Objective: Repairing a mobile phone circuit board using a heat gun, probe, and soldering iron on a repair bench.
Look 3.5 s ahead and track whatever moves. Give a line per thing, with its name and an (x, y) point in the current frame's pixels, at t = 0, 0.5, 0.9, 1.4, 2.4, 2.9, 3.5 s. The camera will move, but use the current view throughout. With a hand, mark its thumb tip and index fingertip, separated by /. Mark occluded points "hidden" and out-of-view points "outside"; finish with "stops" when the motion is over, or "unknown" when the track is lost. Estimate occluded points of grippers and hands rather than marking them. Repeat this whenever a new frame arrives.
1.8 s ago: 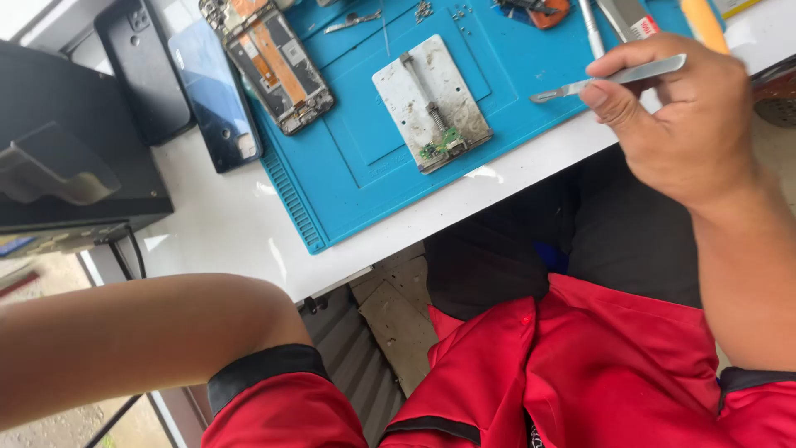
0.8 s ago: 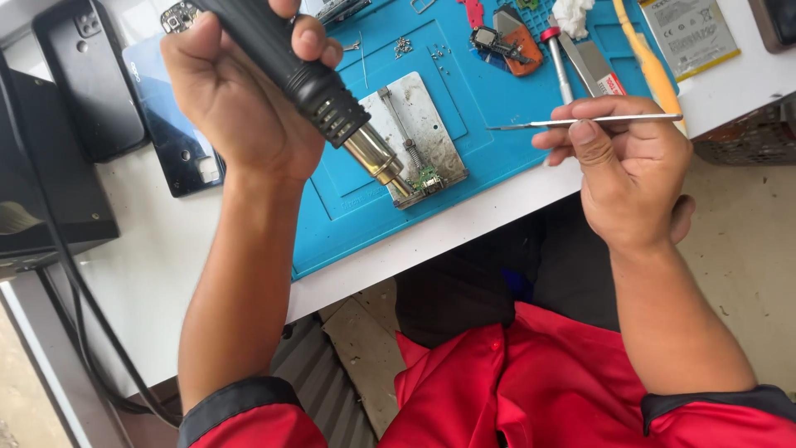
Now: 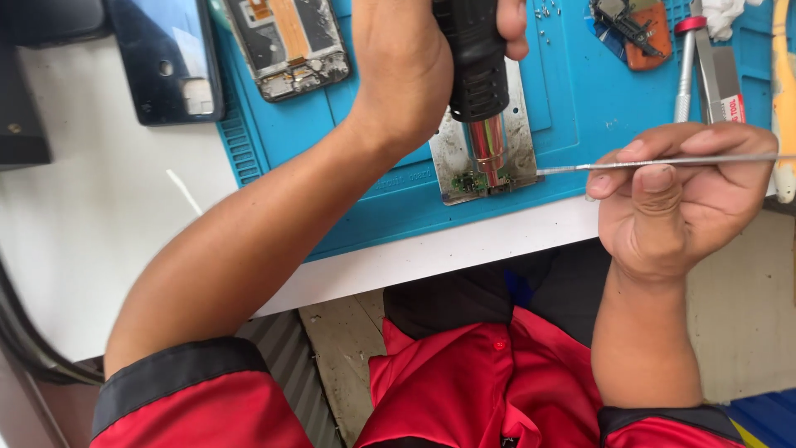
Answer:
black heat gun with metal nozzle: (473, 37) (476, 46) (477, 55) (486, 68) (513, 85) (504, 84) hidden
metal scalpel probe: (665, 162) (660, 162) (649, 158) (634, 155) (642, 174) (638, 171) (634, 174)
left hand: outside/(506, 13) outside/(514, 33) outside/(515, 45) (449, 2)/(527, 61) (486, 13)/(545, 78) (476, 17)/(542, 75) unknown
right hand: (651, 166)/(693, 149) (667, 168)/(706, 148) (654, 163)/(710, 92) (651, 165)/(685, 110) (637, 181)/(671, 145) (634, 181)/(676, 130) (626, 180)/(651, 159)

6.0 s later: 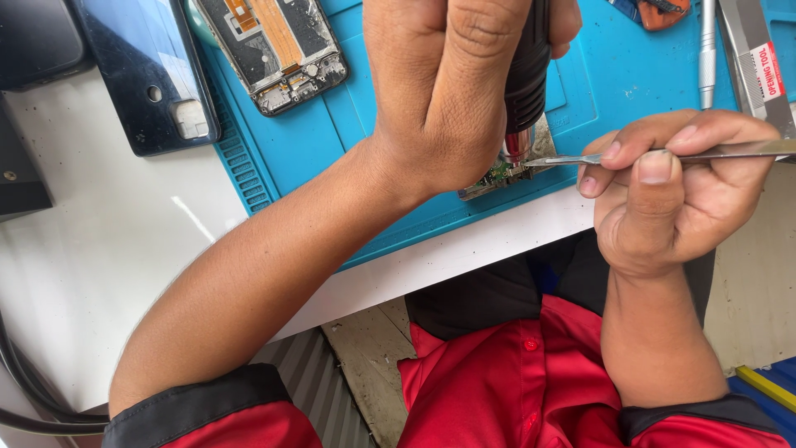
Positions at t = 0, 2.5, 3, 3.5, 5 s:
metal scalpel probe: (669, 156) (666, 152) (664, 150) (663, 151) (656, 130)
right hand: (655, 156)/(686, 145) (655, 153)/(692, 139) (646, 153)/(684, 146) (643, 154)/(680, 144) (645, 135)/(668, 118)

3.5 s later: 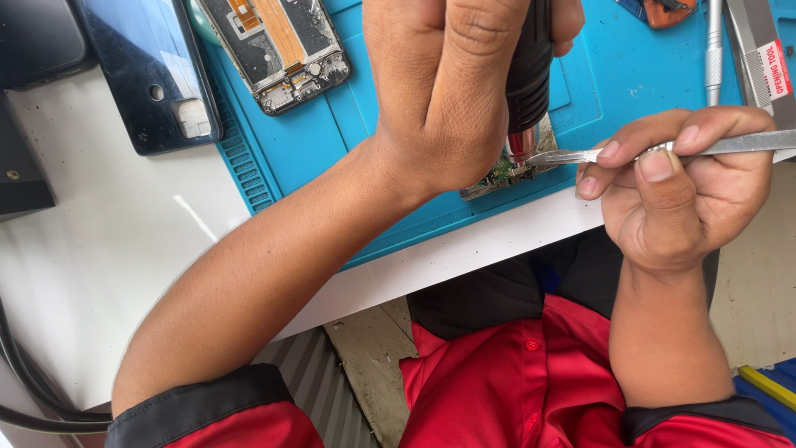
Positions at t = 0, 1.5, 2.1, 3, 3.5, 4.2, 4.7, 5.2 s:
metal scalpel probe: (669, 149) (663, 128) (660, 119) (662, 118) (664, 122) (655, 83) (658, 102) (666, 123)
right hand: (650, 153)/(687, 142) (651, 133)/(674, 116) (646, 128)/(666, 95) (648, 124)/(665, 102) (649, 128)/(667, 104) (634, 99)/(635, 49) (635, 116)/(649, 88) (635, 138)/(665, 123)

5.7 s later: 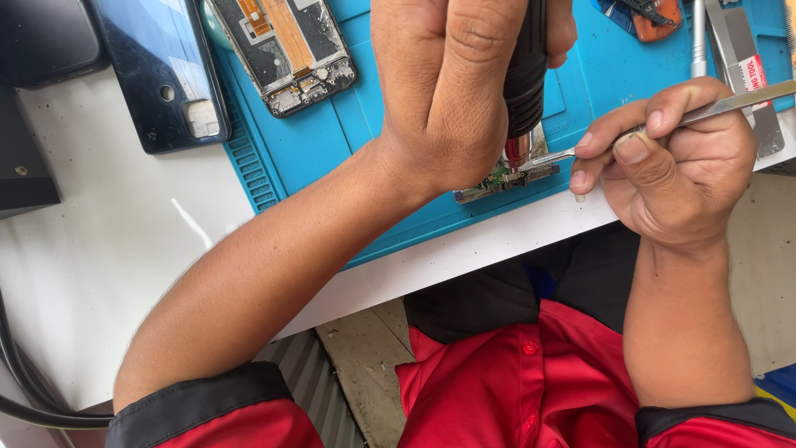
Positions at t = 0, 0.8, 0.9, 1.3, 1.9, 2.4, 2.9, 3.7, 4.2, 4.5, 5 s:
metal scalpel probe: (657, 127) (657, 123) (657, 121) (652, 111) (651, 106) (644, 105) (645, 107) (639, 113) (642, 119) stops
right hand: (626, 143)/(652, 129) (632, 134)/(660, 123) (632, 134)/(660, 122) (629, 125)/(654, 105) (630, 117)/(650, 94) (621, 117)/(638, 93) (622, 118)/(643, 98) (616, 128)/(637, 111) (616, 133)/(639, 117) stops

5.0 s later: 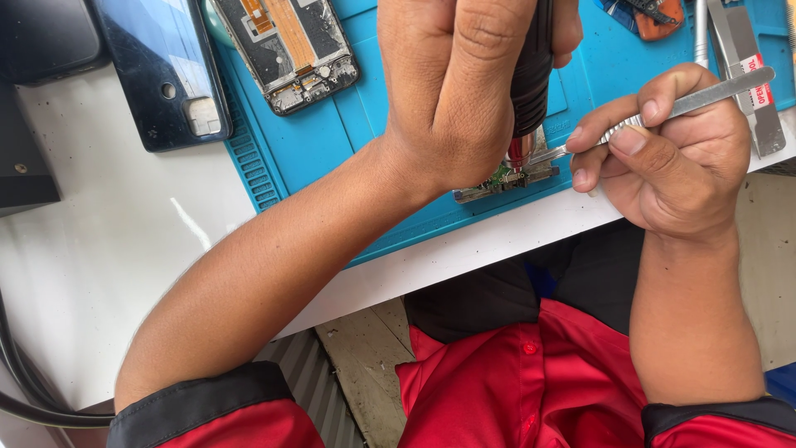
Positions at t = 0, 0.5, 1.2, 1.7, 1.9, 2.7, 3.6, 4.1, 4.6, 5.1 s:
left hand: outside/(566, 52) outside/(566, 52) outside/(565, 48) outside/(563, 47) outside/(566, 48) outside/(557, 60) outside/(557, 55) outside/(554, 56) outside/(551, 61) outside/(558, 57)
right hand: (621, 133)/(648, 114) (620, 147)/(650, 131) (622, 145)/(652, 130) (615, 133)/(641, 114) (616, 134)/(641, 115) (612, 137)/(641, 120) (615, 134)/(645, 116) (617, 138)/(647, 122) (618, 136)/(646, 121) (619, 143)/(649, 129)

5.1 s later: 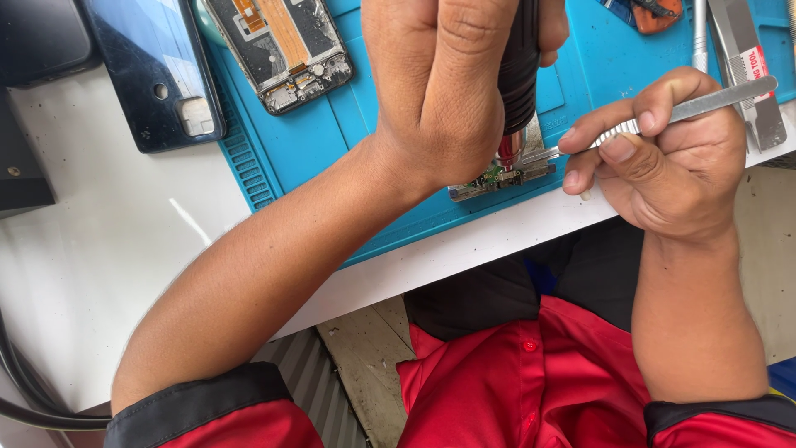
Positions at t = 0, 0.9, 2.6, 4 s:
black heat gun with metal nozzle: (520, 56) (520, 54) (7, 49) outside
metal scalpel probe: (647, 123) (643, 105) (687, 92) (695, 89)
left hand: outside/(551, 52) outside/(550, 49) outside outside
right hand: (617, 138)/(647, 124) (622, 118)/(651, 88) (677, 89)/(712, 78) (675, 86)/(712, 77)

